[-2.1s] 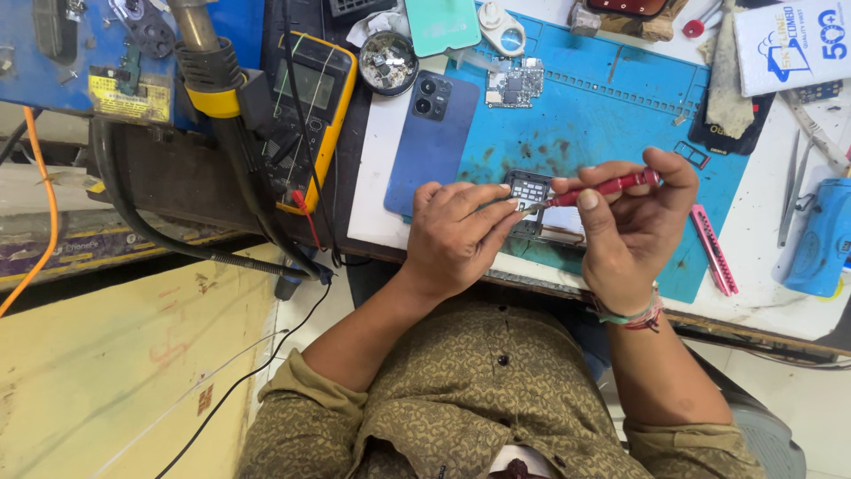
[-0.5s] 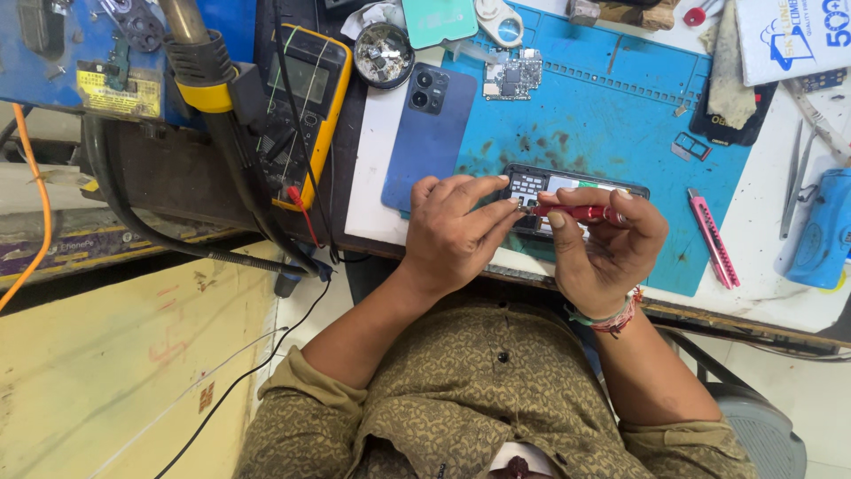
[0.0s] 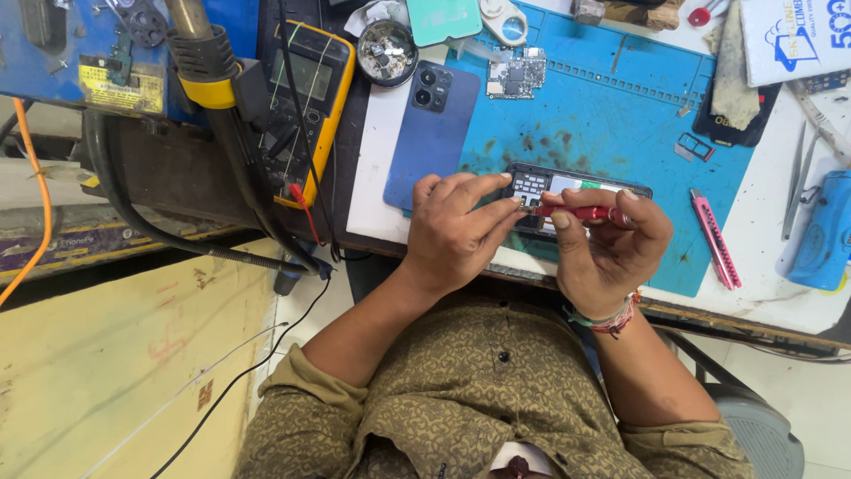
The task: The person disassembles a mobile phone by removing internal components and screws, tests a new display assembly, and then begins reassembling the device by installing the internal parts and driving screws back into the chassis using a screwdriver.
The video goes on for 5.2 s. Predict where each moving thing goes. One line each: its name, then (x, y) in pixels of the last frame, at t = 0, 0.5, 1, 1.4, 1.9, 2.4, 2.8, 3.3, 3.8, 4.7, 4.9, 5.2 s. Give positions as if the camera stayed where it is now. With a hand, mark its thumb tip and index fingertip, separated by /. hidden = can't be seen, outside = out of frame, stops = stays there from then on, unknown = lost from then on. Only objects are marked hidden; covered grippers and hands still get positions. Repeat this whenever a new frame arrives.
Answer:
red precision screwdriver: (577, 214) (581, 171) (553, 159) (546, 164) hidden hidden hidden (655, 68) (611, 90) (587, 201) (585, 200) (581, 203)
left hand: (518, 217)/(514, 202) (536, 228)/(508, 175) (530, 222)/(508, 186) (530, 219)/(511, 187) (529, 217)/(509, 190) (526, 216)/(511, 192) (525, 217)/(510, 194) (515, 211)/(511, 186) (516, 211)/(511, 186) (514, 211)/(513, 198) stops
right hand: (563, 217)/(622, 194) (571, 182)/(620, 152) (546, 168)/(575, 138) (520, 164)/(539, 144) (525, 168)/(572, 164) (523, 161)/(562, 161) (527, 163)/(564, 163) (641, 73)/(671, 52) (609, 94)/(652, 65) (593, 207)/(631, 188) (591, 208)/(627, 188) (580, 211)/(621, 179)

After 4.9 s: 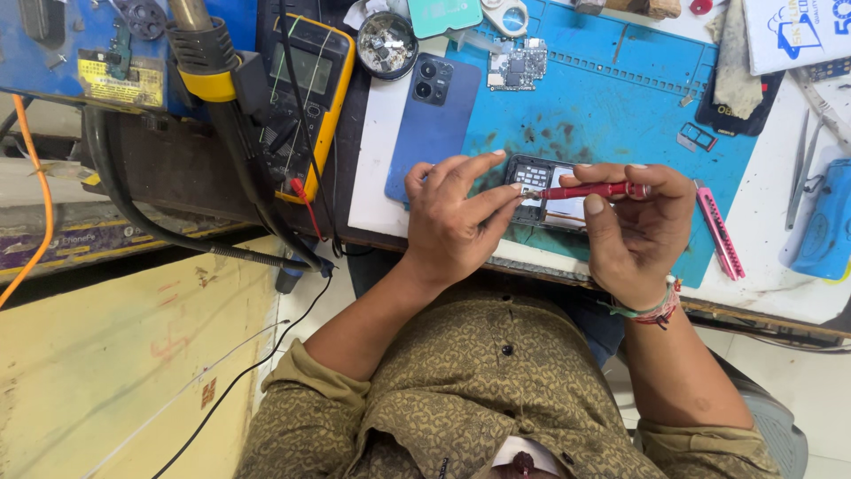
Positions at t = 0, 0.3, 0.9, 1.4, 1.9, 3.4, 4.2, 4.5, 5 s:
red precision screwdriver: (586, 192) (582, 195) (586, 167) (579, 170) (570, 168) (597, 153) (604, 149) (583, 181) (571, 199)
left hand: (516, 206)/(516, 192) (518, 207)/(517, 191) (546, 230)/(520, 184) (544, 229)/(521, 186) (542, 231)/(522, 187) (540, 224)/(520, 186) (516, 199)/(502, 170) (510, 200)/(505, 185) (511, 207)/(510, 194)
right hand: (593, 199)/(629, 178) (582, 202)/(623, 169) (597, 170)/(611, 143) (572, 167)/(589, 145) (572, 171)/(613, 168) (580, 152)/(607, 148) (602, 155)/(633, 126) (589, 187)/(616, 156) (565, 197)/(606, 149)

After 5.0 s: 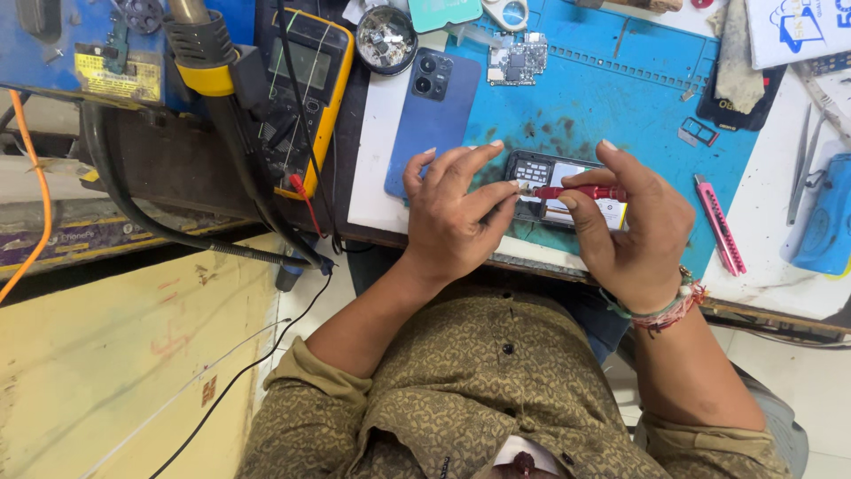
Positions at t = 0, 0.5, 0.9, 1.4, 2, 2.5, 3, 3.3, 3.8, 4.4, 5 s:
red precision screwdriver: (574, 193) (578, 194) (581, 195) (585, 196) (570, 197) (566, 213) (552, 221) hidden hidden hidden (615, 184)
left hand: (514, 203)/(513, 189) (514, 200)/(512, 188) (515, 200)/(511, 190) (515, 204)/(510, 193) (516, 205)/(512, 194) (548, 236)/(530, 152) (547, 238)/(526, 144) (543, 236)/(525, 146) (538, 234)/(522, 148) (537, 231)/(524, 145) (550, 238)/(518, 136)
right hand: (569, 191)/(610, 142) (633, 40)/(625, 27) (625, 105)/(633, 80) (598, 202)/(639, 177) (578, 206)/(615, 179) (572, 214)/(587, 181) (555, 222)/(564, 194) (542, 227)/(547, 203) (537, 236)/(570, 226) (536, 229)/(566, 225) (579, 186)/(597, 177)

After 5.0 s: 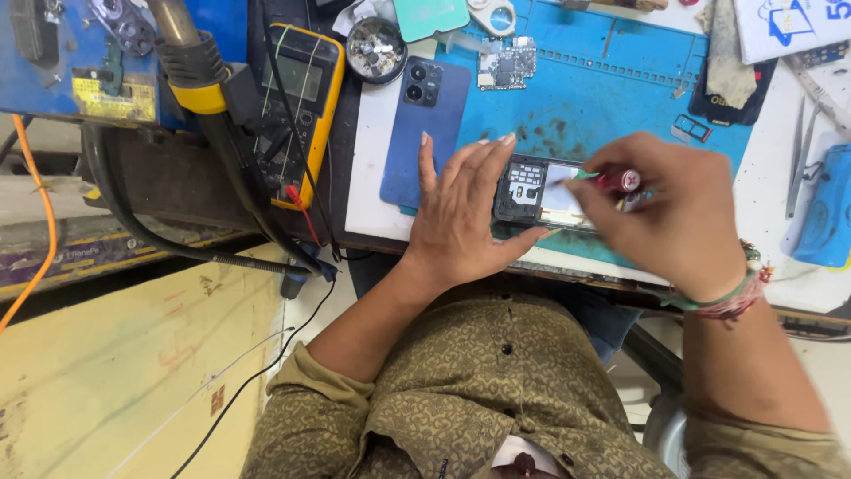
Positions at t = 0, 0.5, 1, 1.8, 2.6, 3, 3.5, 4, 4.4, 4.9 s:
red precision screwdriver: (605, 180) (589, 136) (589, 137) (583, 177) (571, 181) (546, 184) (559, 182) (572, 180) (563, 180) (555, 184)
left hand: (545, 236)/(507, 136) (561, 230)/(501, 102) (555, 221)/(507, 114) (519, 185)/(514, 177) (546, 235)/(519, 120) (545, 233)/(519, 120) (547, 233)/(520, 121) (547, 235)/(522, 124) (548, 236)/(522, 123) (549, 236)/(512, 120)
right hand: (569, 183)/(587, 173) (581, 142)/(616, 124) (583, 145)/(622, 123) (582, 188)/(618, 162) (582, 183)/(597, 152) (557, 194)/(558, 169) (541, 198)/(563, 187) (558, 193)/(600, 185) (557, 193)/(592, 180) (558, 189)/(598, 187)

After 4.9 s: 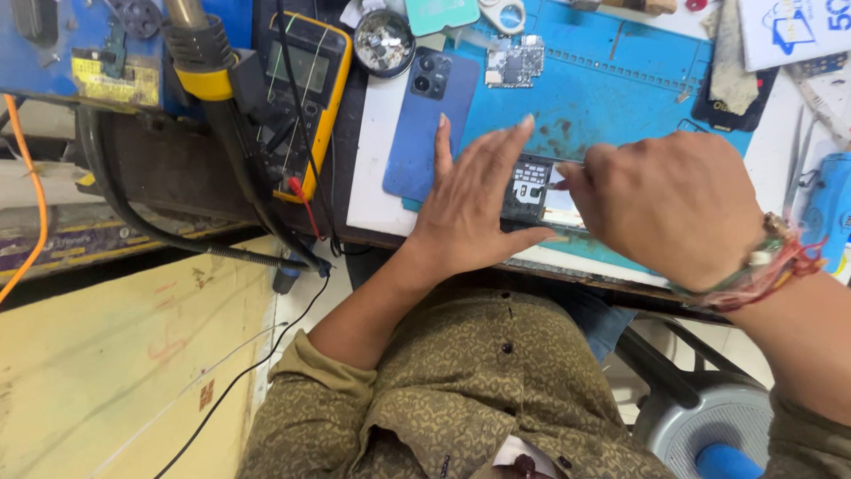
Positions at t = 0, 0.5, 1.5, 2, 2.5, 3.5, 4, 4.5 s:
red precision screwdriver: (560, 185) (555, 188) (596, 133) (592, 156) (586, 171) (526, 210) hidden hidden
left hand: (550, 236)/(519, 121) (486, 183)/(474, 122) (511, 179)/(500, 144) (513, 179)/(502, 152) (513, 183)/(511, 171) (543, 235)/(515, 118) (535, 232)/(515, 117) (526, 231)/(514, 118)
right hand: (563, 189)/(601, 189) (558, 189)/(600, 193) (601, 138)/(625, 120) (604, 163)/(630, 149) (599, 178)/(623, 158) (535, 213)/(525, 191) (525, 235)/(502, 213) (515, 216)/(548, 222)

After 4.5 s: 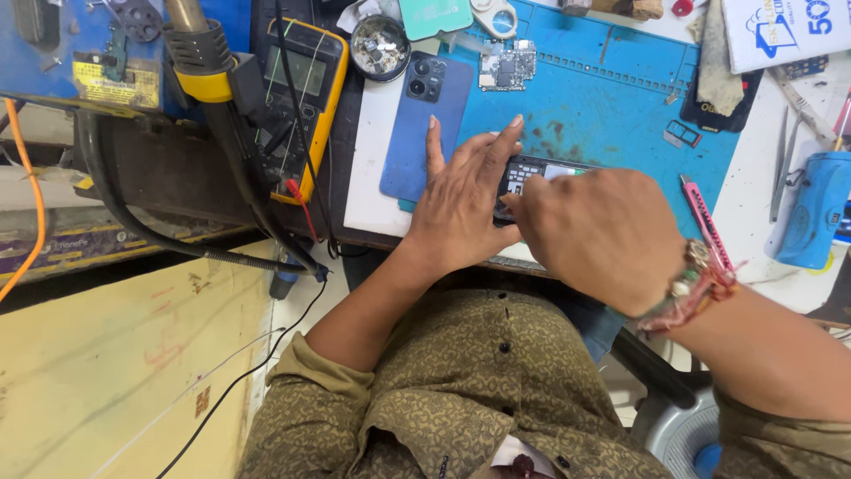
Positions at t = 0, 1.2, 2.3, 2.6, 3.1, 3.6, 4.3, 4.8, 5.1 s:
red precision screwdriver: hidden hidden (564, 89) (594, 60) (602, 71) (625, 88) (674, 184) (662, 175) (614, 141)
blue phone back cover: (425, 126) (423, 123) (421, 133) (418, 133) (419, 131) (444, 116) stops
small phone circuit board: (507, 65) (507, 65) (507, 65) (502, 56) (527, 18) (501, 36) stops
left hand: (525, 229)/(512, 116) (434, 184)/(404, 111) (413, 156)/(389, 116) (446, 171)/(424, 134) (442, 168)/(435, 134) (489, 154)/(477, 105) (514, 178)/(518, 160) (518, 133)/(522, 84) (498, 164)/(498, 130)
right hand: (514, 215)/(548, 220) (507, 213)/(544, 212) (534, 100)/(540, 92) (584, 66)/(583, 60) (597, 69)/(595, 64) (609, 101)/(617, 90) (692, 186)/(702, 177) (668, 175)/(715, 164) (624, 150)/(658, 139)

